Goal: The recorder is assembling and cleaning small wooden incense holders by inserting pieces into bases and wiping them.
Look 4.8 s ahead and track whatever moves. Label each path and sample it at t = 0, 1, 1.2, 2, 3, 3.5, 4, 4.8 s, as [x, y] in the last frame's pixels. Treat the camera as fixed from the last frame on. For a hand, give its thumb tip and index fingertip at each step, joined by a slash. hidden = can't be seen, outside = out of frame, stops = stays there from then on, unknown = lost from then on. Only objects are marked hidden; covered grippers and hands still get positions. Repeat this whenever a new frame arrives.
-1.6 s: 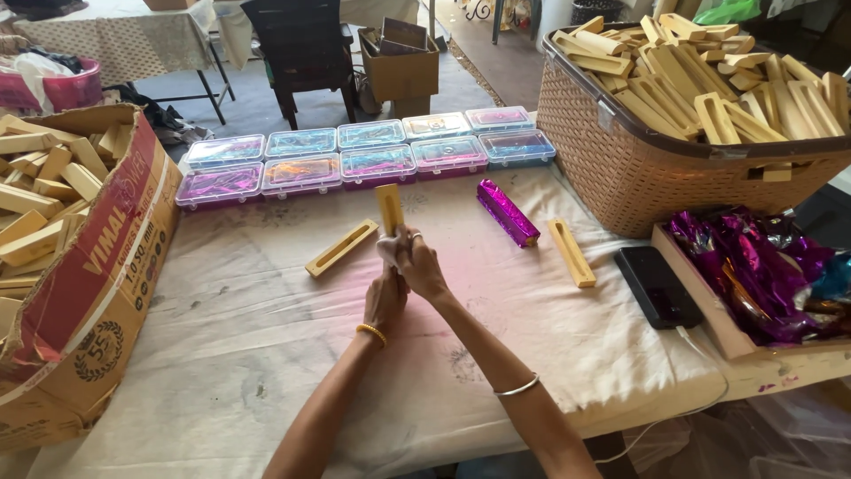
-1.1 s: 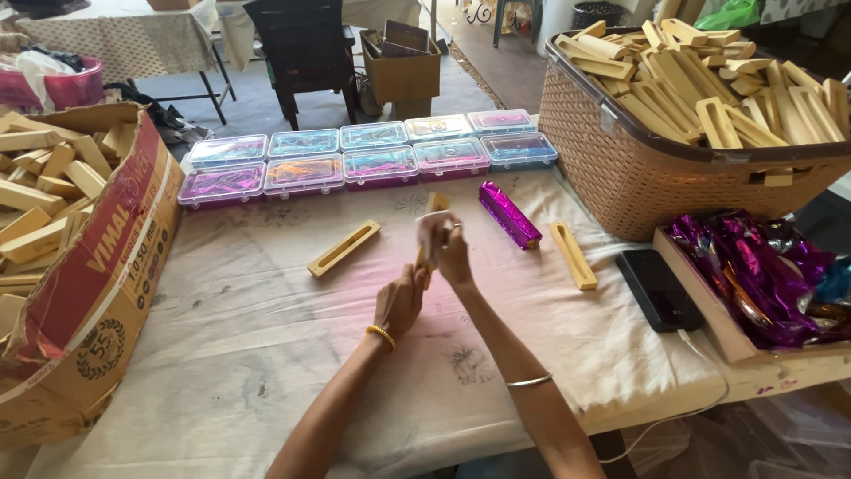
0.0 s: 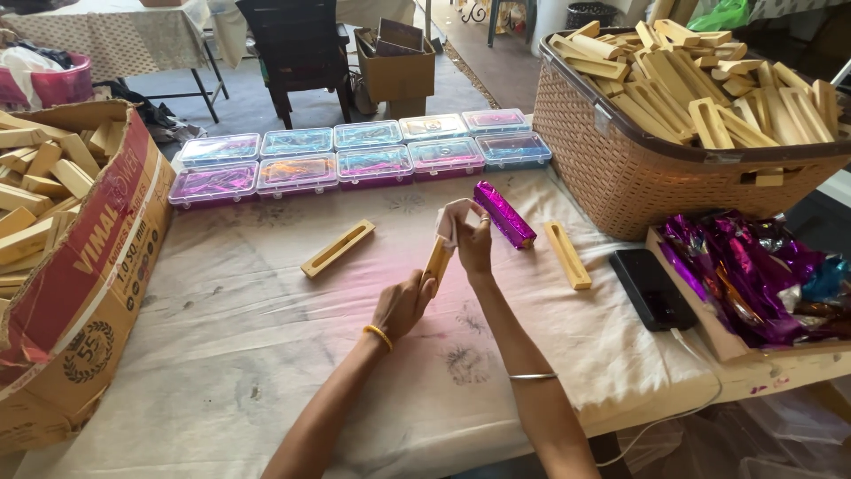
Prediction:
slotted wooden incense holder: [440, 253] [416, 264] [415, 255] [404, 255] [399, 260] stops
small pale wiping sheet: [453, 218] [419, 255] [426, 251] [400, 258] [418, 257] [413, 256] [396, 258] [429, 252]
left hand: [427, 278]/[421, 285] [397, 260]/[389, 248] [391, 263]/[389, 253] [383, 257]/[381, 248] [371, 253]/[370, 252] [370, 252]/[375, 251] [373, 253]/[378, 256] [362, 255]/[371, 257]
right hand: [448, 216]/[463, 203] [424, 253]/[426, 241] [426, 252]/[432, 240] [405, 252]/[404, 245] [423, 252]/[425, 246] [418, 253]/[416, 245] [407, 253]/[406, 248] [441, 242]/[437, 237]

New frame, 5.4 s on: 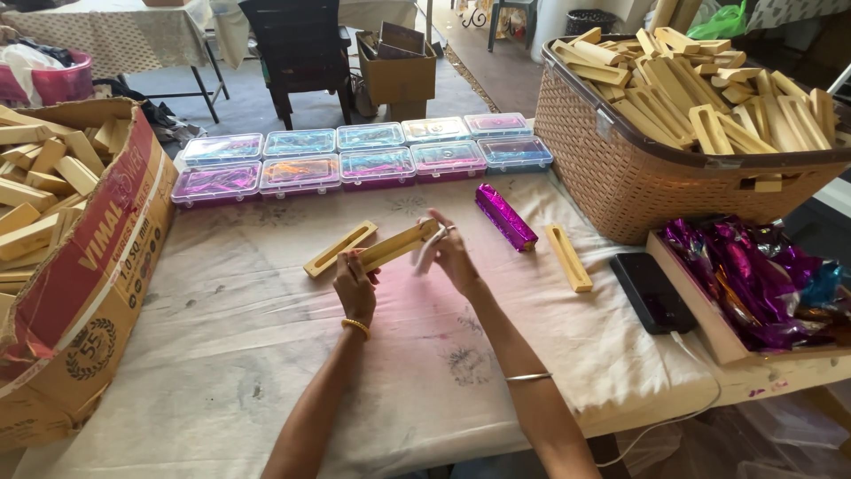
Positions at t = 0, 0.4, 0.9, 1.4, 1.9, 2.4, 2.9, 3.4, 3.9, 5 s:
slotted wooden incense holder: [396, 245] [432, 258] [428, 265] [432, 269] [429, 248] [441, 266] [448, 266] [456, 237] [457, 267] [437, 227]
small pale wiping sheet: [429, 247] [453, 230] [460, 248] [460, 257] [431, 247] [458, 243] [474, 244] [441, 249] [457, 259] [446, 242]
left hand: [349, 249]/[364, 253] [416, 273]/[411, 266] [411, 268]/[418, 271] [420, 275]/[422, 271] [414, 267]/[425, 281] [428, 275]/[428, 289] [437, 284]/[427, 270] [427, 277]/[430, 260] [440, 280]/[437, 273] [408, 257]/[408, 255]
right hand: [439, 232]/[436, 212] [459, 215]/[461, 203] [451, 219]/[440, 227] [464, 217]/[450, 240] [428, 223]/[421, 224] [455, 220]/[457, 222] [478, 217]/[471, 223] [445, 221]/[436, 236] [507, 213]/[489, 232] [455, 220]/[430, 227]

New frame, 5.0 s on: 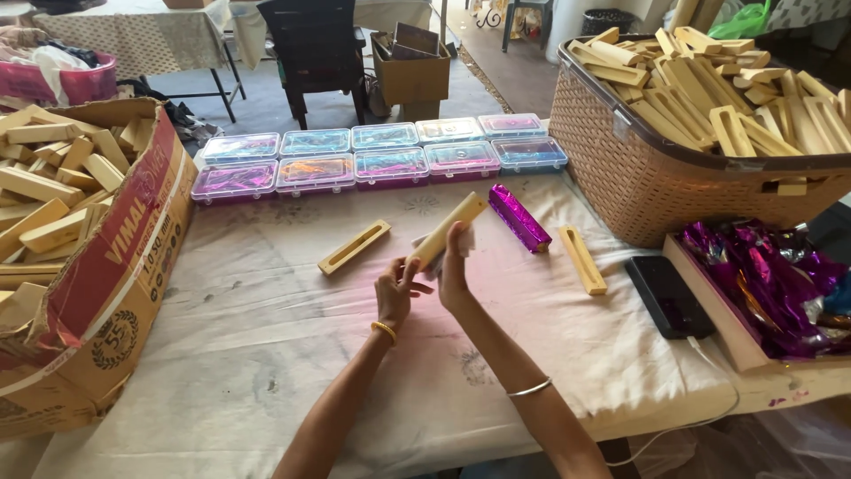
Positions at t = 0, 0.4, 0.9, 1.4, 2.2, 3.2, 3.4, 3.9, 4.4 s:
slotted wooden incense holder: [447, 232] [457, 241] [455, 240] [448, 240] [418, 228] [462, 272] [445, 247] [403, 252] [396, 255]
small pale wiping sheet: [456, 246] [471, 250] [473, 248] [463, 251] [413, 239] [471, 249] [445, 237] [419, 256] [400, 260]
left hand: [417, 261]/[418, 258] [423, 266]/[422, 265] [418, 263]/[419, 265] [416, 265]/[416, 265] [420, 284]/[410, 276] [458, 307]/[455, 278] [441, 294]/[428, 269] [379, 250]/[362, 234] [387, 259]/[373, 237]
right hand: [465, 225]/[440, 231] [505, 220]/[479, 213] [506, 216]/[480, 209] [495, 218]/[472, 213] [416, 244]/[424, 237] [495, 224]/[468, 230] [451, 225]/[434, 243] [414, 264]/[420, 244] [397, 255]/[395, 247]

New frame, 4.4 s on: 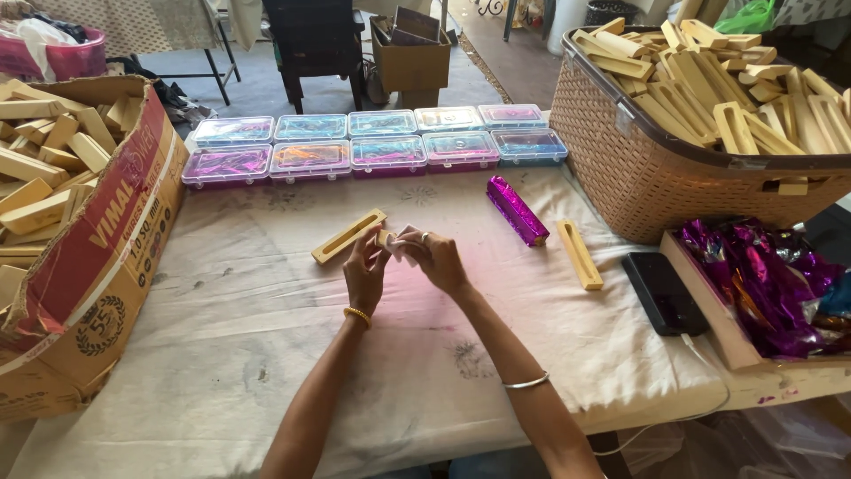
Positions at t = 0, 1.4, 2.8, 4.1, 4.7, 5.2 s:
slotted wooden incense holder: [402, 243] [415, 237] [414, 249] [413, 245] [396, 239] [437, 249]
small pale wiping sheet: [406, 249] [451, 240] [415, 245] [436, 232] [412, 228] [469, 219]
left hand: [392, 247]/[378, 225] [398, 250]/[385, 226] [394, 244]/[396, 235] [415, 250]/[403, 235] [384, 242]/[400, 248] [426, 256]/[424, 275]
right hand: [402, 244]/[401, 236] [439, 233]/[442, 239] [422, 251]/[425, 241] [455, 229]/[430, 239] [423, 234]/[418, 240] [469, 216]/[446, 213]

